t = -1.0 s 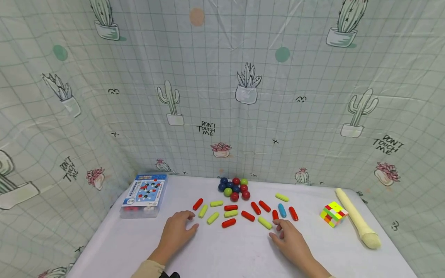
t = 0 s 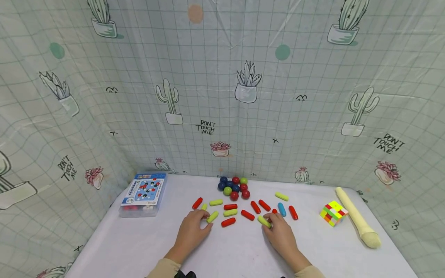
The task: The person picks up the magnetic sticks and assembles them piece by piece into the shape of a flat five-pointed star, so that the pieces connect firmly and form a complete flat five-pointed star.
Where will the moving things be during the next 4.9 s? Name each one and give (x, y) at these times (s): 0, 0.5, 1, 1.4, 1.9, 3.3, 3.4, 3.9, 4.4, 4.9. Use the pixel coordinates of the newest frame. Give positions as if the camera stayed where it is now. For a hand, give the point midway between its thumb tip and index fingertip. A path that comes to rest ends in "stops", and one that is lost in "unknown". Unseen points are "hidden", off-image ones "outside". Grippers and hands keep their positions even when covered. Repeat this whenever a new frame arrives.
yellow-green magnetic stick: (264, 222) (263, 226) (256, 231) (252, 233) stops
red magnetic ball: (234, 195) (234, 195) (234, 195) (234, 195) (234, 195) (234, 195) (234, 195) (232, 197) (232, 201) (236, 213)
left hand: (213, 219) (215, 214) (222, 205) (226, 202) (231, 198) (239, 194) (238, 194) (236, 196) (236, 200) (241, 212)
right hand: (265, 221) (263, 226) (256, 231) (250, 232) stops

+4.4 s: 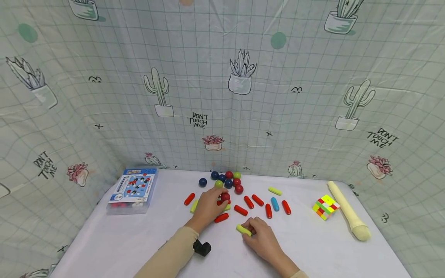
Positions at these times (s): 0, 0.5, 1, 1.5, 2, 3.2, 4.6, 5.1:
red magnetic ball: (225, 197) (230, 209) (232, 218) stops
left hand: (230, 196) (234, 208) (237, 216) (238, 219) (238, 218) (227, 211) (228, 222) (231, 218)
right hand: (243, 230) (243, 230) (244, 229) (245, 228) (244, 226) (242, 225) (239, 221) (239, 224)

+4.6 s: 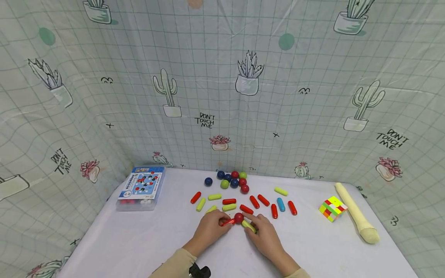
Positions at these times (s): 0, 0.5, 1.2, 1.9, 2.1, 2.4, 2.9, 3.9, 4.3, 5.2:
red magnetic ball: (245, 188) (245, 188) (245, 188) (245, 188) (245, 188) (245, 188) (245, 188) (245, 191) (249, 199) (259, 234)
left hand: (234, 221) (237, 217) (241, 215) stops
right hand: (245, 221) (245, 223) (245, 224) (245, 224) (245, 224) (245, 224) (250, 210) (246, 191) (249, 199) (257, 232)

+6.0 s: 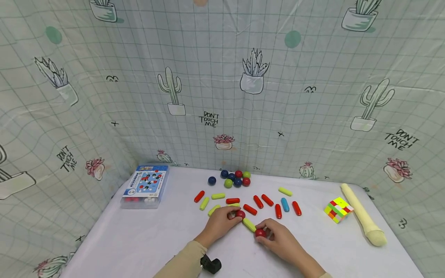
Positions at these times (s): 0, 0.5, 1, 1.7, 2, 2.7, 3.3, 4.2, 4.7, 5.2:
dark blue magnetic ball: (212, 181) (212, 181) (212, 181) (211, 180) (212, 180) (215, 190) (219, 223) (220, 228) stops
left hand: (242, 212) (239, 211) (215, 188) (214, 178) (216, 179) (220, 189) (225, 221) (228, 228) stops

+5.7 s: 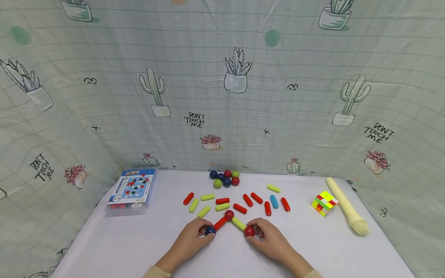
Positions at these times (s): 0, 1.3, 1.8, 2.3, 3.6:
red magnetic stick: (240, 208) (240, 208) (240, 208) (240, 209) (263, 231)
right hand: (247, 230) (247, 227) (246, 210) (243, 210) (261, 230)

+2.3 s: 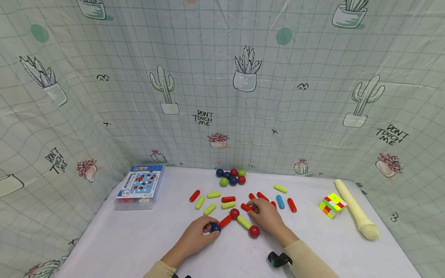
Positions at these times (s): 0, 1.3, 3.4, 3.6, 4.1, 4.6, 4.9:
red magnetic stick: (246, 208) (268, 231) (256, 240) (258, 245) stops
right hand: (249, 209) (266, 230) (257, 238) (257, 231) (254, 224) stops

